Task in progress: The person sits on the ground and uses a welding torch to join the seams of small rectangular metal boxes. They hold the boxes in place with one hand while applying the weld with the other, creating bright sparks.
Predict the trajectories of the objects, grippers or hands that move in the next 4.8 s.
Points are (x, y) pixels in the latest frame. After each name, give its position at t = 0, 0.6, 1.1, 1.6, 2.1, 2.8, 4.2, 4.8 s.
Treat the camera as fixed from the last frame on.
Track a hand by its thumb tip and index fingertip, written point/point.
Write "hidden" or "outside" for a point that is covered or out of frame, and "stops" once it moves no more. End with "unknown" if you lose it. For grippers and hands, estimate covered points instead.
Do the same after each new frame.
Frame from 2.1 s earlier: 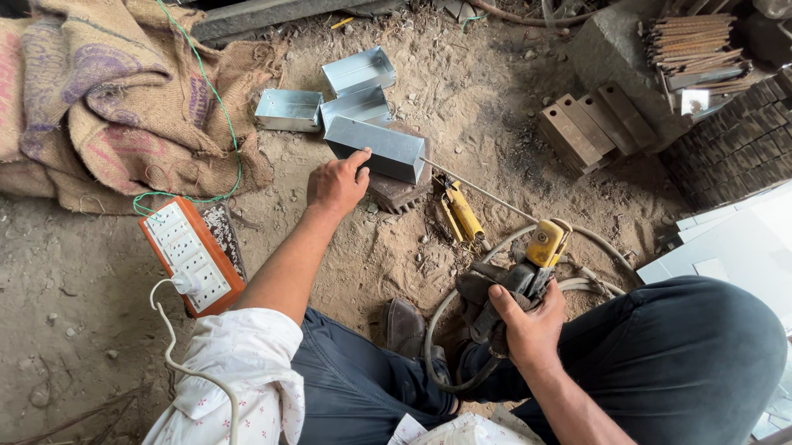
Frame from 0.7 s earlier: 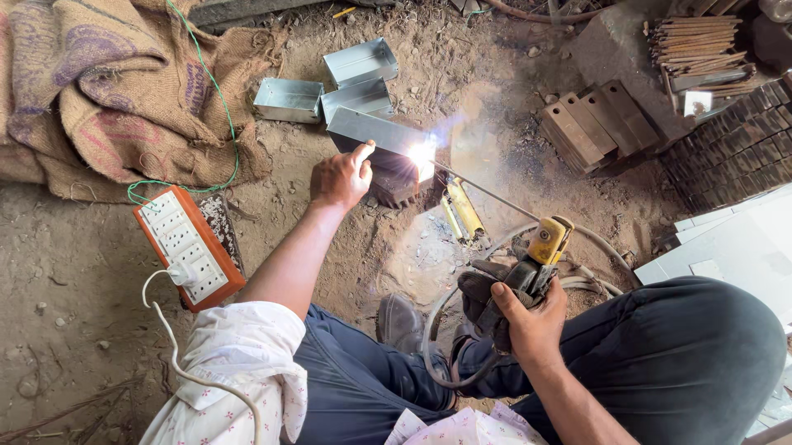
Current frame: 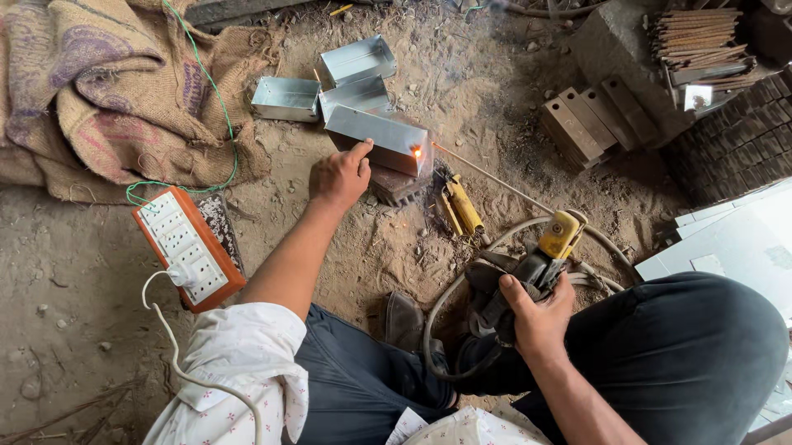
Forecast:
yellow and black welding electrode holder: (546, 258) (544, 256) (545, 256) (545, 256) (549, 258) (545, 258) (549, 257) (564, 224)
right hand: (505, 277)/(525, 267) (505, 276)/(524, 266) (505, 277)/(522, 268) (504, 278)/(522, 269) (507, 278)/(527, 267) (504, 280)/(524, 267) (507, 277)/(528, 266) (520, 248)/(543, 232)

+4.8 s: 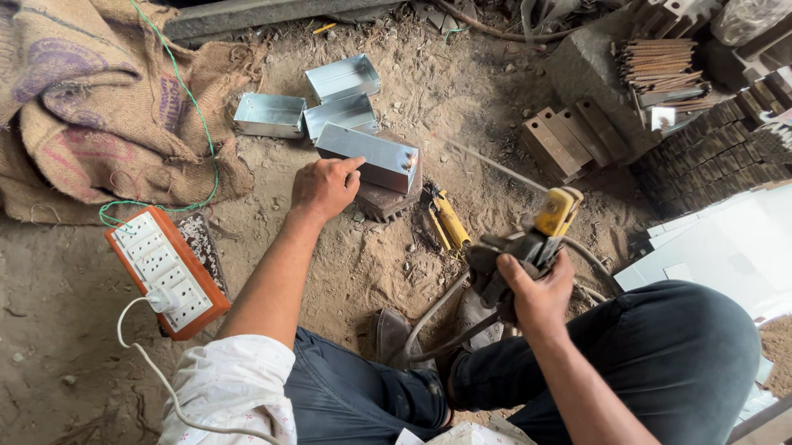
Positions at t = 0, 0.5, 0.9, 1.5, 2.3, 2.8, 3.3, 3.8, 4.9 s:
yellow and black welding electrode holder: (542, 236) (531, 244) (529, 245) (529, 246) (517, 256) (519, 254) (520, 254) (528, 252) (526, 248)
right hand: (502, 259)/(523, 244) (491, 267)/(513, 254) (491, 266)/(511, 254) (489, 266)/(509, 256) (488, 277)/(509, 242) (476, 276)/(504, 252) (480, 276)/(507, 253) (485, 274)/(512, 256) (487, 273)/(509, 252)

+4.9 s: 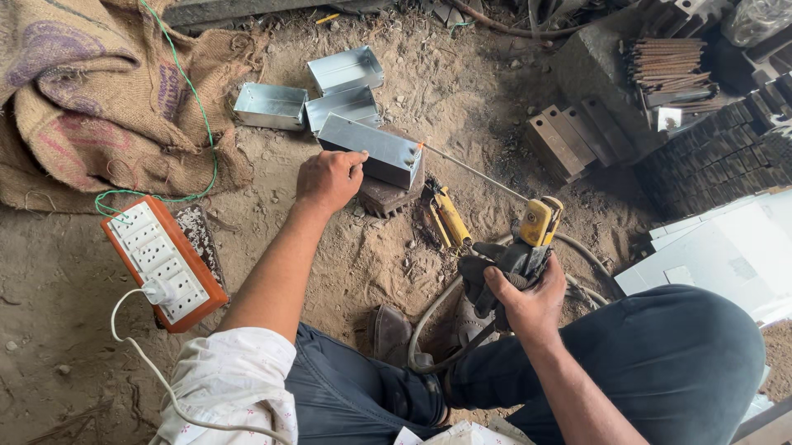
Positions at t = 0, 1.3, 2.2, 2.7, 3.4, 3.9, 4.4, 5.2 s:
yellow and black welding electrode holder: (528, 247) (547, 248) (543, 250) (572, 251) (561, 244) (569, 245) (569, 246) (562, 242)
rectangular sheet metal box: (369, 150) (370, 150) (369, 149) (394, 150) (371, 185) (382, 167) (397, 161) (389, 162)
left hand: (358, 167)/(365, 157) (360, 165)/(366, 156) (358, 148)/(356, 150) (378, 145)/(379, 145) (373, 165)/(377, 162) (389, 159)/(377, 161) (386, 175)/(405, 145) (385, 176)/(401, 147)
right hand: (489, 271)/(510, 251) (497, 269)/(523, 249) (496, 266)/(531, 251) (530, 275)/(557, 255) (520, 261)/(539, 250) (522, 261)/(549, 249) (528, 266)/(546, 250) (521, 263)/(542, 249)

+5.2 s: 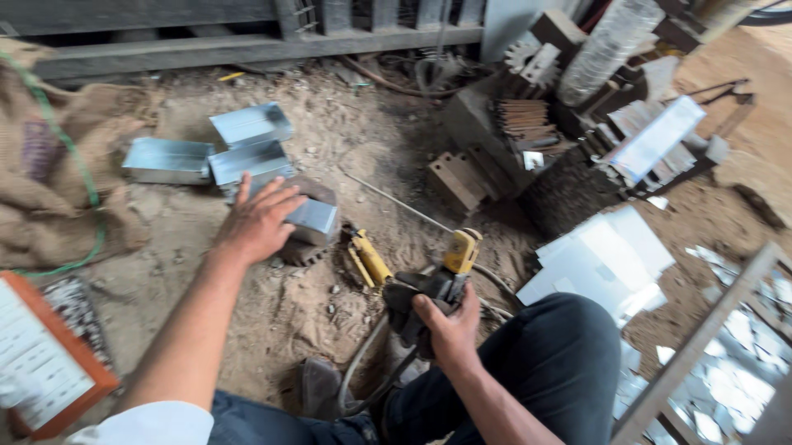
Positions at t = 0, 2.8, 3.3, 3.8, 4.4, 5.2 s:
yellow and black welding electrode holder: (450, 274) hidden hidden hidden (468, 273) (456, 277)
rectangular sheet metal box: (287, 214) (270, 226) (270, 226) (270, 226) (285, 214) (284, 211)

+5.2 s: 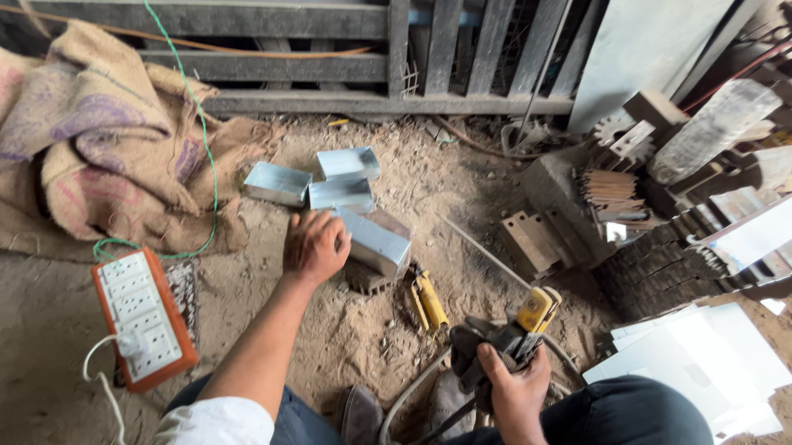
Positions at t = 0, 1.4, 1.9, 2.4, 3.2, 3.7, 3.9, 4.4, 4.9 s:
yellow and black welding electrode holder: (522, 331) (500, 338) (496, 339) (494, 338) (497, 335) stops
right hand: (483, 345)/(502, 338) (463, 357)/(487, 342) (459, 359)/(482, 343) (456, 359)/(480, 343) (462, 357)/(485, 344) stops

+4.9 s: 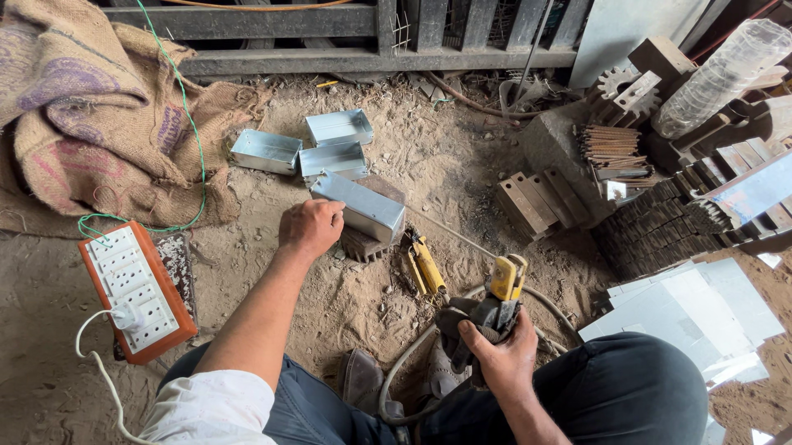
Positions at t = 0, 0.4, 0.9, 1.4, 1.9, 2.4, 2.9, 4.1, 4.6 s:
yellow and black welding electrode holder: (500, 302) (499, 306) (488, 316) (489, 315) (492, 310) (488, 308) (493, 308) (501, 302) (505, 303)
right hand: (463, 325)/(484, 312) (460, 327)/(482, 313) (455, 337)/(475, 313) (452, 337)/(474, 317) (455, 332)/(476, 316) (451, 331)/(474, 312) (453, 330)/(476, 315) (472, 320)/(480, 307) (478, 320)/(483, 298)

